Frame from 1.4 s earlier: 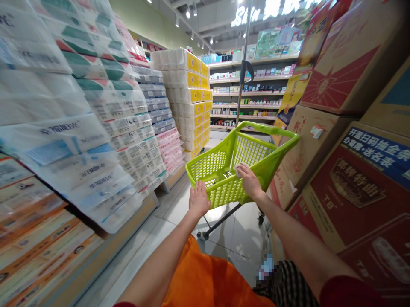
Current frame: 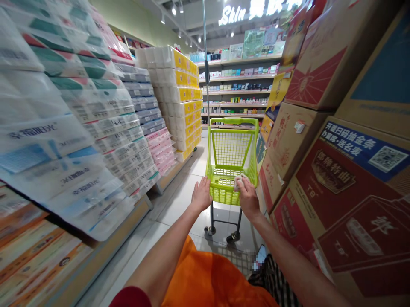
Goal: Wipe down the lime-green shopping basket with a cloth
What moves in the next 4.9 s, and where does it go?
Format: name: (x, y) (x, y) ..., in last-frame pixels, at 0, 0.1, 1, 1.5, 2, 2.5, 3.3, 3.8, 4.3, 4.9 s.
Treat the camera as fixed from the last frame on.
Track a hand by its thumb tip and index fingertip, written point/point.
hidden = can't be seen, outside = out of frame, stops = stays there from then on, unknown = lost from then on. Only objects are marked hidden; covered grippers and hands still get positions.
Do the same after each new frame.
small whitish cloth: (240, 182) (227, 184) (238, 205) (261, 189) (236, 198) (221, 205) (253, 202) (264, 179) (255, 182) (232, 183)
left hand: (209, 197)/(209, 181) (210, 198)/(210, 181) (218, 212)/(223, 195) (227, 217)/(232, 200) (216, 216)/(219, 198) (211, 213)/(212, 195) (229, 216)/(235, 198) (217, 199)/(217, 182) stops
right hand: (241, 191)/(233, 181) (232, 191)/(224, 182) (245, 214)/(234, 205) (261, 206)/(255, 195) (240, 208)/(230, 201) (226, 209)/(216, 204) (258, 210)/(249, 200) (266, 194)/(259, 183) (253, 189)/(245, 180) (239, 191)/(231, 185)

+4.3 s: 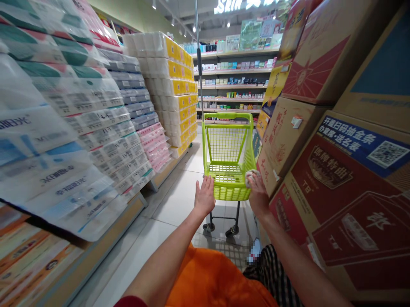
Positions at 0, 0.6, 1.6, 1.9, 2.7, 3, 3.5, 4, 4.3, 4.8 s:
small whitish cloth: (251, 177) (228, 179) (247, 177) (227, 180) (236, 183) (232, 183) (227, 184) (219, 185) (238, 184) (237, 184)
left hand: (211, 196)/(213, 179) (215, 197)/(215, 179) (215, 198)/(217, 180) (220, 190)/(220, 175) (233, 187)/(235, 178) (226, 186)/(229, 181) (223, 187)/(228, 180) (219, 186)/(223, 179) (235, 188)/(238, 181) (234, 187)/(237, 181)
right hand: (249, 185)/(242, 176) (236, 188)/(227, 181) (244, 186)/(236, 177) (230, 191)/(224, 177) (247, 191)/(244, 176) (249, 191)/(245, 176) (250, 193)/(247, 177) (249, 193)/(245, 179) stops

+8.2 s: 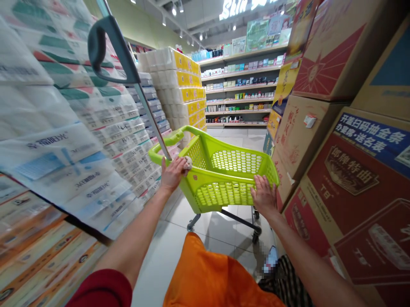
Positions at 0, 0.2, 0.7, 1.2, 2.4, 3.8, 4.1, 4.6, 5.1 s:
lime-green wheeled shopping basket: (221, 172) (219, 172) (218, 172) (217, 171) (213, 170) hidden (216, 170) stops
small whitish cloth: (187, 163) (203, 169) (215, 173) (226, 175) (269, 179) (266, 179) (274, 180) (260, 194) (243, 203)
left hand: (185, 167)/(188, 161) (201, 173)/(203, 167) (213, 175)/(214, 170) (226, 178)/(226, 173) (220, 188)/(215, 170) unknown
right hand: (253, 187)/(253, 175) (250, 186)/(252, 176) (252, 188)/(253, 176) (258, 189)/(259, 179) (269, 182)/(263, 176) (268, 188)/(262, 178) (271, 186)/(266, 176) (264, 205)/(257, 194) (244, 216)/(243, 200)

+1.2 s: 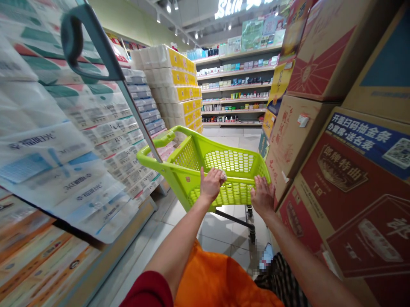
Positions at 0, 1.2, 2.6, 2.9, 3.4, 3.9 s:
small whitish cloth: (222, 176) (265, 179) (261, 179) (269, 179) (256, 193) (239, 203)
left hand: (222, 178)/(222, 173) (216, 188)/(211, 171) unknown
right hand: (253, 188)/(255, 178) (264, 181)/(259, 176) (263, 187)/(257, 178) (266, 186)/(261, 176) (260, 204)/(253, 194) (240, 216)/(239, 200)

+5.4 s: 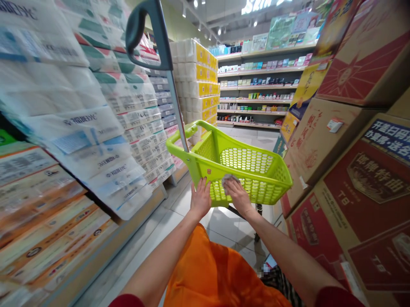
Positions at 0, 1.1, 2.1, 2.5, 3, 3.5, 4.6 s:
small whitish cloth: (229, 182) (192, 161) (248, 192) (265, 196) (293, 181) (292, 178) (265, 169)
left hand: (208, 196)/(209, 182) (185, 195)/(182, 179) (229, 196)/(232, 180) (242, 201)/(247, 185) (233, 183)/(235, 168) (232, 181)/(234, 166) (234, 178)/(237, 163)
right hand: (229, 191)/(222, 185) (195, 180)/(188, 172) (252, 198)/(243, 191) (266, 202)/(259, 194) (293, 193)/(291, 182) (288, 183)/(284, 173) (268, 176)/(261, 168)

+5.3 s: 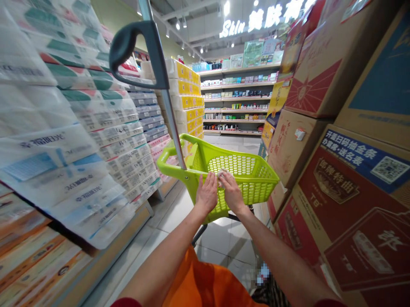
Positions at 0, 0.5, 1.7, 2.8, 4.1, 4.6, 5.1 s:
small whitish cloth: (222, 177) (203, 172) (248, 178) (251, 195) (214, 194) (195, 178) (183, 184)
left hand: (213, 190)/(215, 175) (195, 186)/(197, 170) (224, 192)/(226, 178) (226, 209)/(230, 193) (199, 209)/(201, 192) (182, 209)/(182, 189) (176, 203)/(174, 185)
right hand: (230, 184)/(222, 176) (212, 180)/(204, 173) (256, 184)/(250, 176) (253, 201)/(246, 195) (221, 201)/(211, 194) (202, 194)/(193, 186) (187, 191)/(178, 186)

